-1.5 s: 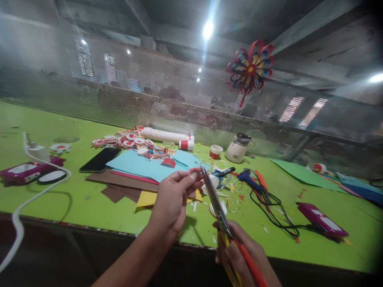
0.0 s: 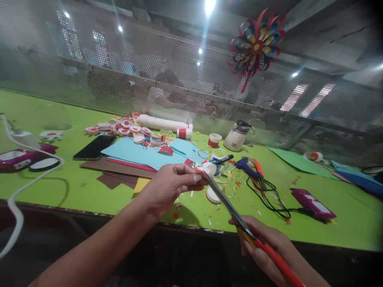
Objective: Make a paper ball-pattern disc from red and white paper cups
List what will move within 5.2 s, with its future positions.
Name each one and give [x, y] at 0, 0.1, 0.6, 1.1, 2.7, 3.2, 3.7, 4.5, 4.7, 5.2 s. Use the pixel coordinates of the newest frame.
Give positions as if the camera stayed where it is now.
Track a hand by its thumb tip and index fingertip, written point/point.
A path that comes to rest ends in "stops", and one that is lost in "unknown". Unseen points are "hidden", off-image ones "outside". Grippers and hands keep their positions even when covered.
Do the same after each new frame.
scissors with red and yellow handles: [248, 234] [248, 233] [248, 234] [248, 233] [271, 244] [270, 244] [269, 241] stops
small red paper circle: [200, 173] [200, 173] [200, 174] [200, 174] [198, 196] [199, 198] stops
left hand: [207, 177]/[199, 179] [208, 177]/[199, 179] [209, 177]/[201, 180] [208, 179]/[199, 180] [200, 200]/[199, 199] [202, 201]/[199, 198] [201, 200]/[198, 197] [203, 202]/[199, 198] [202, 202]/[199, 197] [204, 203]/[201, 200]
right hand: [245, 249]/[229, 221] [245, 248]/[229, 221] [244, 248]/[229, 222] [243, 248]/[227, 221] [273, 273]/[248, 230] [270, 268]/[249, 232] [267, 258]/[246, 221] [265, 257]/[247, 219] [266, 259]/[248, 220] [264, 256]/[247, 220]

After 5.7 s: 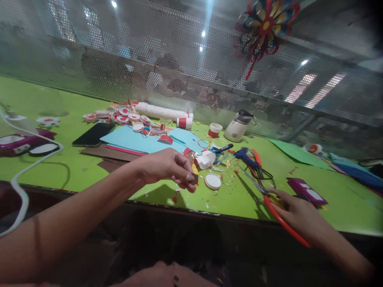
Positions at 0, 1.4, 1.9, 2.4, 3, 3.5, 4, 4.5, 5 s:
scissors with red and yellow handles: [267, 196] [260, 192] stops
small red paper circle: [195, 179] [210, 149] [210, 146] [207, 147] [206, 149] [204, 150] stops
small brown paper circle: [195, 179] [209, 154] [209, 151] [206, 152] [204, 155] [203, 155] [207, 154] [204, 163] [201, 170]
left hand: [197, 181]/[194, 180] [208, 163]/[210, 161] [212, 150]/[208, 154] [209, 152]/[203, 155] [208, 154]/[203, 156] [204, 154]/[199, 156] [203, 153]/[198, 155] [202, 151]/[197, 150] [207, 156]/[201, 150]
right hand: [266, 198]/[264, 191] [213, 152]/[213, 160] [212, 149]/[210, 155] [213, 149]/[209, 155] [207, 153]/[205, 159] [204, 153]/[203, 160] [210, 152]/[209, 159] [201, 168]/[201, 173] [195, 177]/[198, 181]

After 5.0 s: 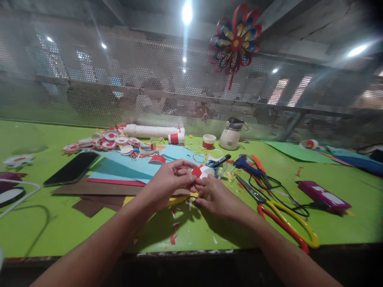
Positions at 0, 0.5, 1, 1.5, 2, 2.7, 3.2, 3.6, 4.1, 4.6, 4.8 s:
scissors with red and yellow handles: [272, 209] [272, 209] [272, 209] [272, 209] [272, 209] [270, 211] [268, 204] [257, 203] [234, 201] stops
small red paper circle: [196, 172] [197, 174] [200, 178] [200, 176] [201, 174] [189, 164] [185, 160] [187, 153] [184, 156] [184, 158] [184, 160]
small brown paper circle: [200, 192] [198, 200] stops
left hand: [203, 177]/[195, 169] [199, 175]/[195, 172] [204, 180]/[200, 176] [195, 181]/[198, 177] [202, 178]/[198, 180] [192, 164]/[188, 168] [189, 159]/[184, 161] [189, 152]/[182, 156] [186, 155]/[181, 161] [187, 157]/[183, 162] [188, 158]/[183, 163]
right hand: [195, 201]/[199, 206] [203, 178]/[204, 187] [206, 176]/[203, 186] [203, 176]/[201, 182] [202, 176]/[201, 184] [279, 222]/[270, 213] [280, 213]/[265, 200] unknown

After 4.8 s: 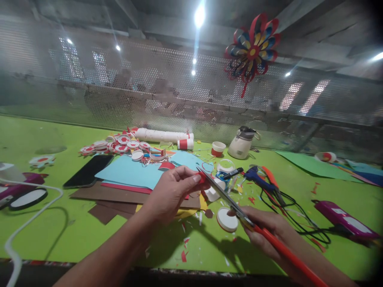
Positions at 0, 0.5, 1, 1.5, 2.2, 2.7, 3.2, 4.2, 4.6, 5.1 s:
scissors with red and yellow handles: [251, 224] [252, 226] [253, 227] [254, 228] [253, 228] [253, 228] [277, 217] [265, 211] [281, 218] [281, 218]
small red paper circle: [200, 178] [201, 179] [200, 180] [200, 181] [200, 181] [200, 180] [199, 178] [198, 174] [207, 185] [210, 183]
left hand: [205, 177]/[199, 181] [205, 177]/[199, 182] [204, 179]/[198, 183] [204, 179]/[198, 184] [203, 180]/[199, 184] [203, 179]/[199, 184] [202, 177]/[198, 181] [201, 175]/[196, 175] [210, 186]/[208, 183] [214, 194]/[209, 182]
right hand: [243, 234]/[229, 223] [243, 235]/[227, 221] [245, 236]/[230, 227] [245, 237]/[234, 233] [244, 237]/[237, 240] [242, 237]/[235, 239] [264, 217]/[258, 206] [256, 200]/[251, 197] [212, 183]/[212, 191] [216, 183]/[214, 188]

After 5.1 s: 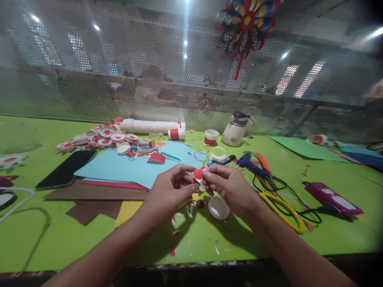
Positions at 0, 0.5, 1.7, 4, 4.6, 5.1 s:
small red paper circle: [198, 175] [198, 176] [213, 164] [213, 163] [211, 162] [209, 162]
left hand: [201, 186]/[197, 173] [202, 180]/[199, 174] [159, 149]/[157, 149] [148, 150]/[144, 146] [165, 158]/[163, 152] unknown
right hand: [204, 173]/[202, 179] [203, 175]/[203, 182] [216, 164]/[218, 169] [216, 164]/[214, 165] [213, 163]/[213, 167] [212, 162]/[212, 165]

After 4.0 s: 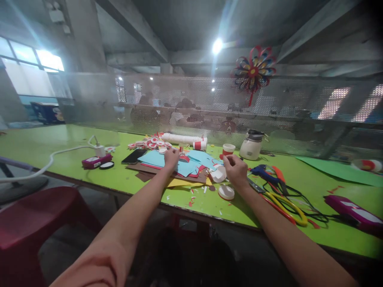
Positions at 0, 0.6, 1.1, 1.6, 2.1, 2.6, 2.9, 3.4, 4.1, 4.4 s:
small red paper circle: [222, 156] [221, 156] [220, 157] [221, 156] [233, 154] [227, 153] [210, 162] [202, 169] stops
white paper cup-bottom disc: [226, 192] [226, 192] [226, 192] [226, 192] [226, 191] [215, 171] [196, 164] [199, 167] [201, 170] [200, 170]
left hand: [180, 148]/[177, 146] [190, 155]/[188, 152] unknown
right hand: [223, 157]/[223, 159] [222, 156]/[223, 161] [221, 156]/[222, 160] [223, 155]/[224, 160] [233, 152]/[231, 155] [229, 152]/[228, 157] [212, 161]/[213, 166] [205, 168]/[206, 172] stops

